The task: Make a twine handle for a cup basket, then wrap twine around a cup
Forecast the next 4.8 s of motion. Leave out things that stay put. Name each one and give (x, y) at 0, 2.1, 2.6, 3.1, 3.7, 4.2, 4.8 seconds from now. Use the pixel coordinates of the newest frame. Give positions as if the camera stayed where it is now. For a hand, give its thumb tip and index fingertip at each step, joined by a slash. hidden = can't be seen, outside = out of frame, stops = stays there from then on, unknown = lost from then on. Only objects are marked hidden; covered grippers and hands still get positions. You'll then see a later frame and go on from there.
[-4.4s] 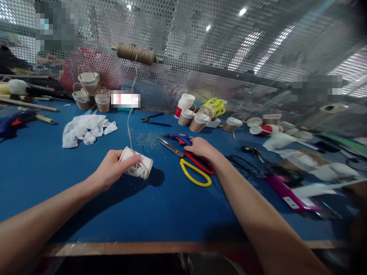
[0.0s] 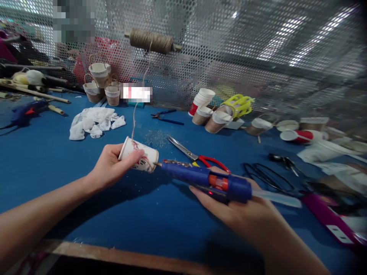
blue hot glue gun: (209, 183) (215, 178) (216, 172) (218, 179) (217, 182) (213, 185) (216, 166)
right hand: (216, 186)/(192, 189) (218, 187)/(192, 185) (214, 179)/(195, 179) (220, 187)/(195, 187) (219, 184)/(197, 186) (219, 186)/(195, 193) (197, 173)/(196, 181)

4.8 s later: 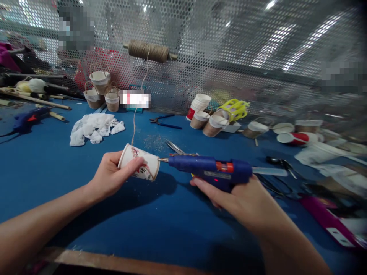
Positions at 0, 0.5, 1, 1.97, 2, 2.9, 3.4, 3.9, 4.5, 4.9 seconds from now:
white printed paper cup: (140, 163) (139, 162) (141, 165) (145, 173) (145, 173) (145, 172) (143, 170) stops
blue hot glue gun: (213, 170) (205, 138) (195, 142) hidden hidden (205, 150) stops
jute twine strand: (134, 126) (133, 124) (135, 125) (174, 131) (174, 131) (167, 137) (166, 137) (160, 138) (157, 138) (157, 136)
left hand: (143, 160)/(144, 169) (141, 160)/(142, 168) (144, 163)/(143, 172) (151, 170)/(153, 170) (151, 170)/(153, 170) (149, 177)/(152, 173) (148, 177)/(150, 172) (146, 169)/(147, 167) (146, 168)/(145, 167) (149, 174)/(148, 172)
right hand: (194, 177)/(194, 185) (198, 144)/(202, 151) (191, 140)/(196, 147) (163, 136)/(167, 144) (163, 137)/(167, 145) (159, 145)/(163, 153) (159, 146)/(162, 154) (154, 150)/(159, 160) (152, 152)/(157, 161) (153, 150)/(158, 158)

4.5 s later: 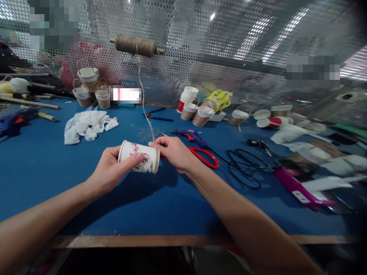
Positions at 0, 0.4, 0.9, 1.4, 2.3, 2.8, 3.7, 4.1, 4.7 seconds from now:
white printed paper cup: (139, 157) (141, 156) (146, 154) (140, 162) (160, 200) (161, 200) (148, 175) (143, 162) (140, 163)
jute twine strand: (151, 129) (151, 128) (153, 129) (149, 135) (158, 140) (149, 119) (138, 128) (129, 128) (130, 126)
left hand: (143, 156)/(143, 156) (146, 161)/(146, 160) (147, 169)/(151, 166) (149, 157)/(149, 159) (166, 224)/(171, 228) (167, 225)/(170, 231) (154, 179)/(158, 176) (152, 165)/(153, 164) (149, 157)/(149, 162)
right hand: (147, 142)/(153, 151) (149, 140)/(153, 148) (163, 147)/(164, 154) (155, 166)/(157, 170) (162, 142)/(154, 141) (140, 89)/(141, 97) (150, 147)/(143, 140) (158, 140)/(149, 152) (178, 133)/(174, 132)

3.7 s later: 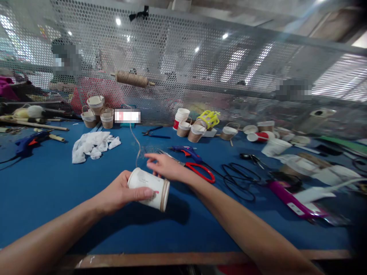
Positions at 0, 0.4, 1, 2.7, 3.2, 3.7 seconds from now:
white printed paper cup: (149, 189) (144, 179) (142, 180) (136, 169) stops
blue hot glue gun: (189, 152) (189, 152) hidden (190, 180) (187, 184) (188, 187)
jute twine strand: (139, 147) (132, 148) stops
left hand: (154, 193)/(157, 191) (152, 181)/(153, 180) (150, 174)/(149, 178) (143, 164)/(144, 169) stops
right hand: (150, 165)/(143, 158) (156, 159)/(149, 169) (174, 151)/(171, 150) (191, 186)/(178, 193) (181, 182)/(179, 193) (181, 189)/(186, 198)

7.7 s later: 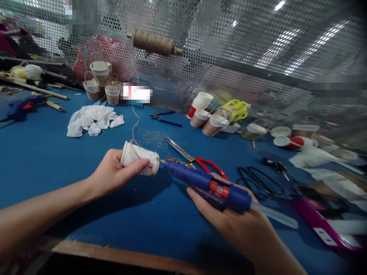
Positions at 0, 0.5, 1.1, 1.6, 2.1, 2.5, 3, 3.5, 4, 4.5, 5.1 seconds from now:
white printed paper cup: (140, 159) (138, 156) (137, 156) (137, 158) (138, 159) (139, 160) (139, 162) (142, 166) (141, 172) (144, 172) (144, 176)
blue hot glue gun: (209, 186) (205, 188) (199, 191) (204, 179) (208, 173) (211, 163) (200, 133) (183, 136) (196, 141) stops
jute twine strand: (135, 128) (134, 126) (136, 126) (136, 126) (135, 126) (135, 126) (135, 126) (135, 128) (133, 135) (146, 149) (147, 149)
left hand: (148, 162)/(151, 169) (146, 152)/(149, 159) (146, 153)/(147, 157) (146, 155)/(146, 161) (147, 155)/(147, 164) (148, 156)/(148, 164) (148, 159)/(149, 166) (150, 167)/(151, 173) (152, 181)/(150, 187) (154, 167)/(156, 172) (155, 173)/(156, 176)

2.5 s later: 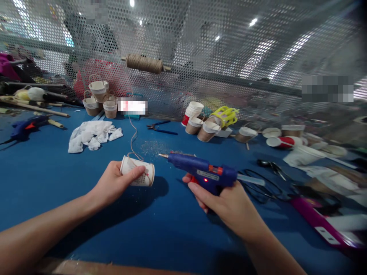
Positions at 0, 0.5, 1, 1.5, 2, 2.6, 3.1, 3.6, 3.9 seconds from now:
white printed paper cup: (138, 172) (138, 174) (141, 177) (140, 183) (143, 183) (144, 187) (145, 186) (144, 184) (142, 181)
blue hot glue gun: (204, 170) (194, 141) (178, 145) (187, 151) stops
jute twine strand: (132, 140) (133, 140) (132, 141) (131, 149) (143, 161) (144, 161) (145, 161) (144, 162) (142, 162)
left hand: (146, 167)/(147, 175) (146, 170)/(148, 177) (149, 177)/(150, 184) (152, 192)/(151, 198) (152, 177)/(154, 182) (154, 184)/(155, 186) (154, 186)/(157, 187) (152, 190)/(155, 190) (150, 181)/(153, 179)
right hand: (189, 180)/(187, 181) (190, 145)/(191, 153) (175, 146)/(178, 156) (143, 172)/(144, 173) (162, 160)/(161, 156) (161, 163)/(160, 155) (160, 165)/(159, 159) (159, 169)/(157, 164) (160, 166)/(156, 160)

